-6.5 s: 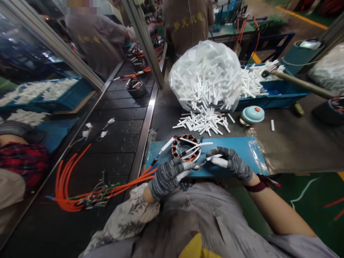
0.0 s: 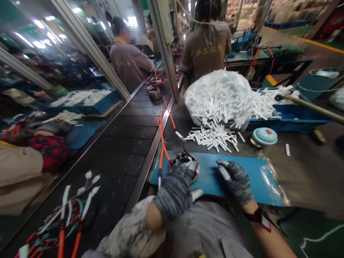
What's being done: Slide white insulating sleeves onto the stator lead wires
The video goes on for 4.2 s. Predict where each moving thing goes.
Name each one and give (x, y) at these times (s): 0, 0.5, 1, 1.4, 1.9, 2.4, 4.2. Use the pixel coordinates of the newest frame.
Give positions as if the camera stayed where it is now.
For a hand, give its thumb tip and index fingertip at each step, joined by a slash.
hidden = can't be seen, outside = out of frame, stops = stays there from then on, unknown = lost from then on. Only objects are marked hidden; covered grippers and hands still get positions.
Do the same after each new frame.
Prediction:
wound stator with orange leads: hidden (193, 173) (193, 173) (193, 174) (197, 178) stops
right hand: (222, 167)/(219, 161) (189, 148)/(192, 144) (199, 151)/(200, 146) (198, 155)/(203, 159) (208, 162)/(209, 153) (204, 159)/(213, 165) (188, 161)/(194, 165)

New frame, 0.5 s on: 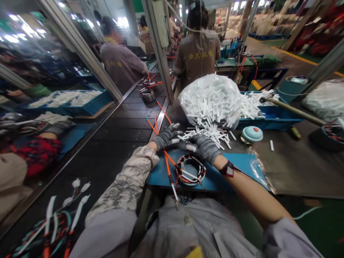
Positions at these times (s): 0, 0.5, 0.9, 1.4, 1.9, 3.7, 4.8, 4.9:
left hand: (178, 139)/(181, 134) (182, 146)/(186, 140) (187, 150)/(186, 146) (194, 150)/(193, 146) (194, 151)/(196, 145) (184, 154)/(186, 154) (190, 154)/(185, 156) (189, 154)/(187, 155)
right hand: (186, 146)/(189, 142) (196, 149)/(196, 144) (196, 152)/(200, 156) (205, 158)/(205, 151) (201, 155)/(209, 161) (186, 158)/(191, 162) (192, 160)/(191, 155) (194, 158)/(193, 155)

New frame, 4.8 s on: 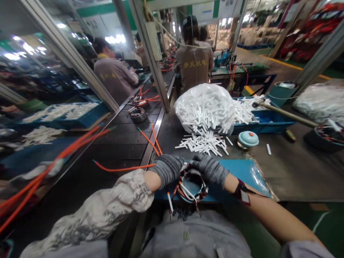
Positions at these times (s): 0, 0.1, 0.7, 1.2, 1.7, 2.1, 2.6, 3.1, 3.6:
wound stator with orange leads: (192, 186) (193, 185) (193, 185) (191, 186) (192, 183) (191, 179) (189, 174) stops
white insulating sleeve: hidden hidden hidden hidden hidden (224, 154) (221, 170) (206, 172) (207, 170)
left hand: (186, 164)/(181, 166) (185, 163)/(183, 165) (174, 170)/(175, 167) (174, 171)/(171, 172) (175, 207)/(185, 181) (200, 194)/(196, 184) (185, 185)/(188, 171) (186, 181)/(193, 174) (187, 183)/(193, 173)
right hand: (189, 170)/(188, 164) (191, 168)/(190, 164) (191, 169)/(188, 166) (179, 172)/(182, 177) (213, 149)/(213, 145) (220, 153)/(223, 151) (222, 172)/(220, 168) (206, 175)/(203, 171) unknown

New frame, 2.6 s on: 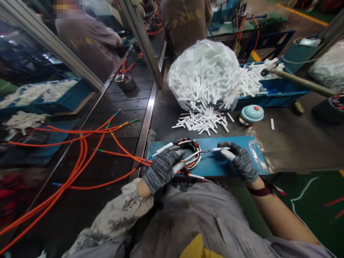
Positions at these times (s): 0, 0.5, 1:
white insulating sleeve: (221, 149) (205, 151) (205, 149)
right hand: (222, 151)/(219, 147) (205, 154)/(202, 151) unknown

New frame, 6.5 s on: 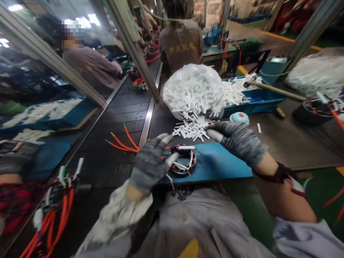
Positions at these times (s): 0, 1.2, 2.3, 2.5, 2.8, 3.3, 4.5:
wound stator with orange leads: (183, 161) (178, 164) (178, 162) (180, 162) (179, 157) (179, 153) (177, 153)
white insulating sleeve: hidden hidden hidden hidden hidden (202, 151) (191, 149)
left hand: (175, 157)/(173, 141) (168, 150)/(167, 152) (180, 177)/(183, 155) (177, 178)/(184, 165) (193, 170)/(185, 147) (178, 159)/(181, 153) (180, 170)/(181, 162)
right hand: (209, 136)/(208, 133) (175, 152)/(175, 152) (199, 140)/(199, 137) (201, 137)/(200, 134) (194, 138)/(192, 136) (204, 153)/(203, 150) (199, 142)/(198, 140)

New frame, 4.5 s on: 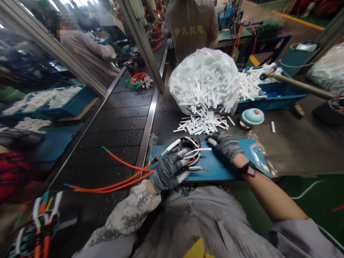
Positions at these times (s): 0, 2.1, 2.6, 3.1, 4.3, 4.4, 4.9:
wound stator with orange leads: (187, 152) (172, 159) (101, 163) (33, 161) stops
white insulating sleeve: (204, 149) (188, 144) (120, 143) (51, 134) stops
left hand: (189, 170)/(190, 161) (183, 169)/(185, 152) (123, 156)/(113, 151) unknown
right hand: (208, 139)/(207, 137) (219, 159)/(216, 159) (218, 162)/(215, 159) stops

